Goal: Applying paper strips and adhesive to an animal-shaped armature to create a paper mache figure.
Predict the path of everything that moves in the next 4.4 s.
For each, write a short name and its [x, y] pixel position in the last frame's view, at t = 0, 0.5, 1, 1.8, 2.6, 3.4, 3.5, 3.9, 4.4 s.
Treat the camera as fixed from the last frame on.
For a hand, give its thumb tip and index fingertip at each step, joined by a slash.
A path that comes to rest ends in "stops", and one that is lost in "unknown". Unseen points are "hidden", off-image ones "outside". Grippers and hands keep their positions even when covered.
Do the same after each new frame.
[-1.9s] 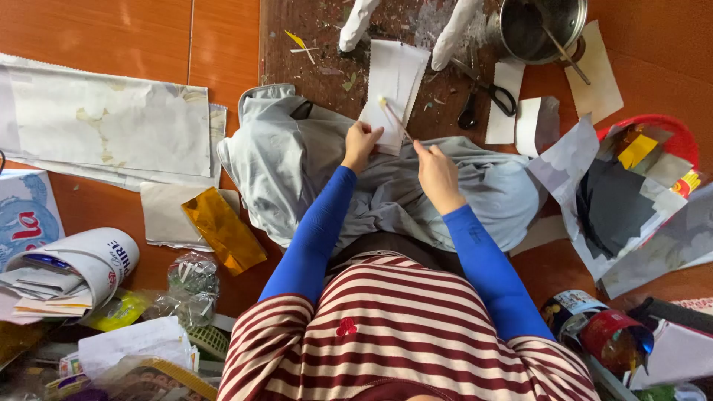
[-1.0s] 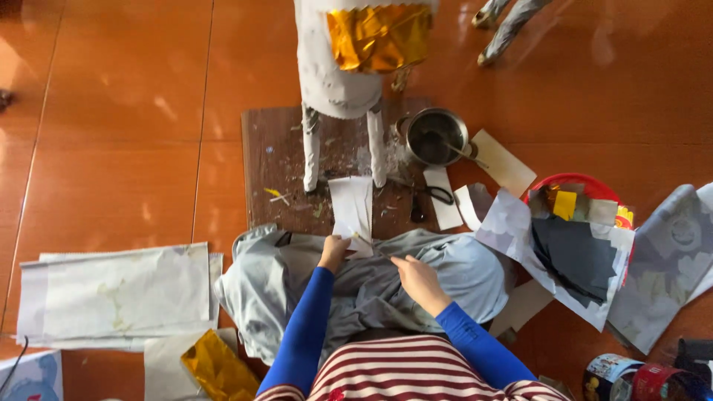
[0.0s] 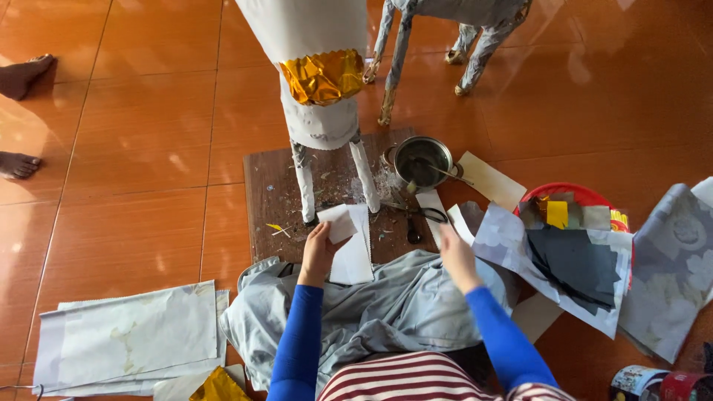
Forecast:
white serrated paper strip: [336, 223] [344, 210] [343, 225] [337, 45] [296, 35] [297, 24] [297, 25] [305, 31] [311, 43]
wooden glue brush: [414, 211] hidden hidden [381, 216] [381, 216] [381, 216] [381, 216] hidden hidden
left hand: [327, 223]/[338, 218] [326, 213]/[336, 212] [353, 236]/[347, 215] [172, 73]/[188, 52] [209, 61]/[226, 56] [234, 38]/[247, 34] [239, 35]/[242, 23] [260, 25]/[247, 12] [296, 42]/[294, 26]
right hand: [443, 238]/[441, 224] [368, 216]/[360, 196] [352, 218]/[349, 212] [448, 15]/[445, 12] [371, 31]/[356, 35] [353, 29]/[328, 23] [351, 27]/[326, 22] [346, 28]/[327, 23] [328, 47]/[327, 33]

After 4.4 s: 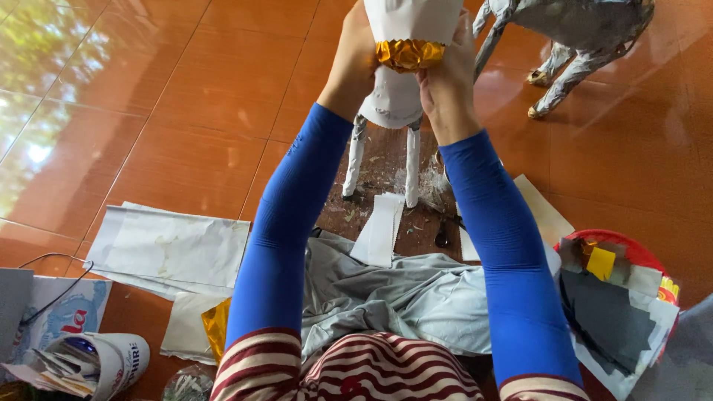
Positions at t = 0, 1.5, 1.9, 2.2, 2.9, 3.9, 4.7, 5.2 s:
paper mache animal figure: [399, 80] [399, 80] [399, 80] [399, 80] [399, 80] [346, 78] [400, 133] [402, 130]
left hand: [398, 14]/outside outside outside [355, 7]/[400, 5] [414, 157]/[392, 132] [323, 147]/[324, 137] [342, 183]/[334, 153] [340, 181]/[327, 151]
right hand: [429, 25]/[431, 12] [430, 29]/outside [473, 47]/[483, 12] [480, 63]/[473, 14] [455, 193]/[446, 189] [441, 226]/[448, 208] [437, 194]/[445, 185] [450, 207]/[452, 191]

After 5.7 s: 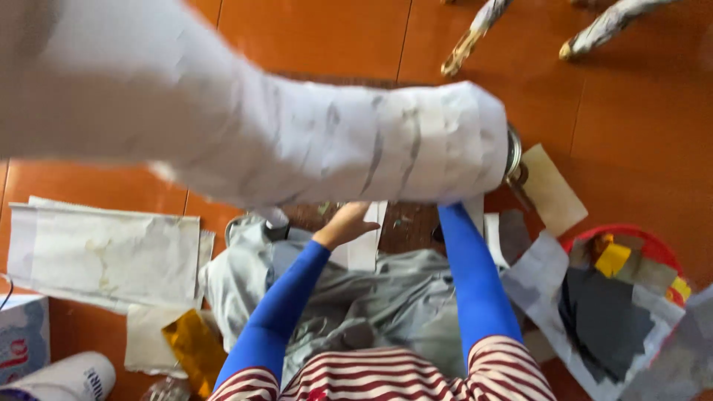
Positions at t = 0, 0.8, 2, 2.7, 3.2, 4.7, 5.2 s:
paper mache animal figure: [334, 143] [309, 105] [309, 105] [309, 105] [410, 136] [385, 120] [378, 127]
left hand: [381, 225]/[381, 194] [394, 188]/[394, 167] [385, 171]/[375, 144] [305, 232]/[295, 220] [309, 190]/[295, 170] [299, 158]/[283, 120] [301, 142]/[302, 134]
right hand: [449, 107]/[453, 93] [473, 124]/[472, 112] [412, 142]/[410, 132] [414, 218]/[414, 210] [426, 178]/[437, 169] [353, 206]/[352, 171] unknown

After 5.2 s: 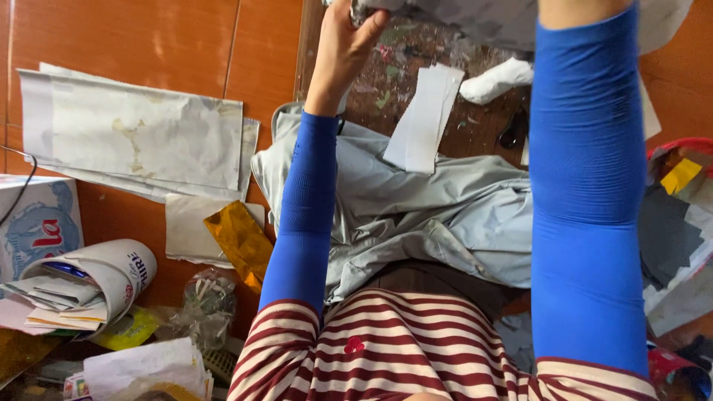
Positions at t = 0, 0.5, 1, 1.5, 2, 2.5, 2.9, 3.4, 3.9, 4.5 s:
paper mache animal figure: [468, 17] [469, 15] [497, 34] [547, 22] [421, 87] outside stops
stack of white paper strips: [424, 119] [424, 119] [424, 119] [424, 119] [424, 119] [445, 130] [460, 107] [461, 113] [459, 110] [439, 140]
left hand: [390, 15]/[382, 5] [386, 40]/outside [344, 112]/[310, 73] [320, 87]/[307, 57] [282, 30]/[262, 28] [406, 130]/[412, 113] [412, 121]/[420, 122] [412, 121]/[418, 116] [409, 128]/[402, 117] [398, 154]/[398, 149]

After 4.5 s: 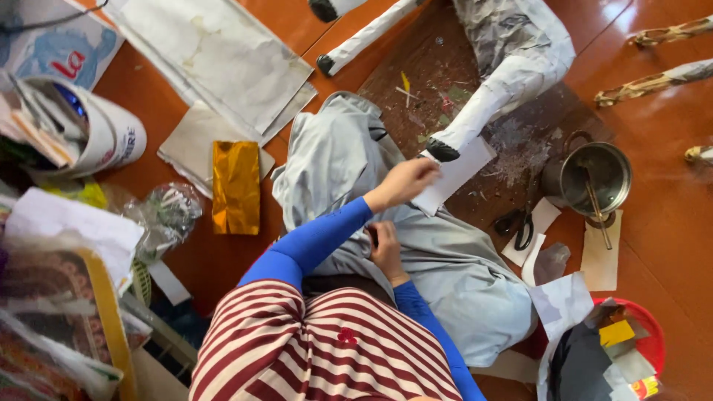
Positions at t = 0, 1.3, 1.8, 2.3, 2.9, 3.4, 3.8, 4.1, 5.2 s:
wooden glue brush: [595, 203] [596, 191] [586, 196] [631, 186] [495, 12] [500, 11] [506, 16] [506, 20] [498, 23]
left hand: [437, 175]/[439, 172] [455, 239]/[475, 248] [402, 94]/[409, 91] [433, 85]/[437, 82] [435, 88]/[439, 86] [438, 91]/[443, 89] [439, 89]/[445, 88] [438, 88]/[444, 87] [433, 91]/[438, 90]
right hand: [365, 233]/[370, 226] [591, 230]/[603, 220] [579, 231]/[590, 218] [590, 216]/[581, 208] [515, 51]/[513, 34] [517, 46]/[511, 21] [520, 58]/[519, 34] [522, 51]/[518, 35] [507, 44]/[505, 31]

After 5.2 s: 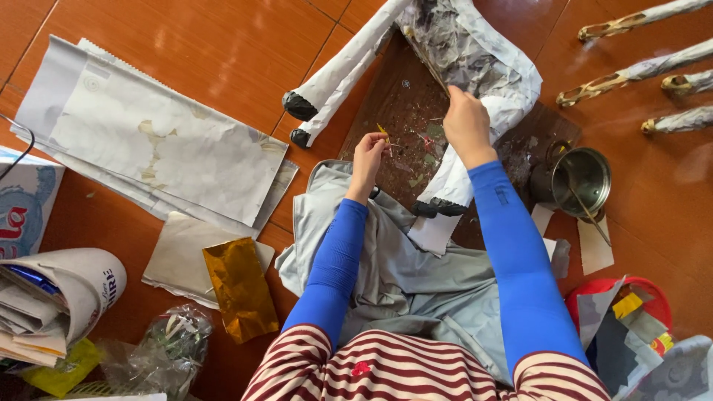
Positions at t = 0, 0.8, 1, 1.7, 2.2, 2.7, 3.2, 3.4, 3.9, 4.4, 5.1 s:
wooden glue brush: [430, 67] [550, 175] [540, 210] [540, 210] [540, 210] [540, 210] [540, 210] [540, 210] hidden hidden hidden
clear plastic bag of paper scraps: [173, 348] [173, 348] [173, 348] [173, 348] [103, 398] outside [500, 323] [531, 340] [515, 321] [477, 334] [512, 320]
left hand: [383, 137]/[386, 134] [417, 313]/[424, 300] [399, 328]/[405, 311] [159, 318]/[150, 311] [97, 362]/[71, 371] [166, 360]/[160, 352] [447, 299]/[440, 266] [447, 285]/[452, 275] [468, 352]/[484, 324] [436, 283]/[439, 257] [427, 267]/[436, 259]
right hand: [455, 98]/[449, 86] [555, 199]/[573, 188] [483, 213]/[495, 199] [322, 316]/[321, 313] [325, 300]/[326, 299] [332, 324]/[319, 297] [469, 288]/[467, 284] [506, 295]/[506, 289] [451, 299]/[458, 281] [424, 299]/[426, 286] [445, 316]/[495, 283]

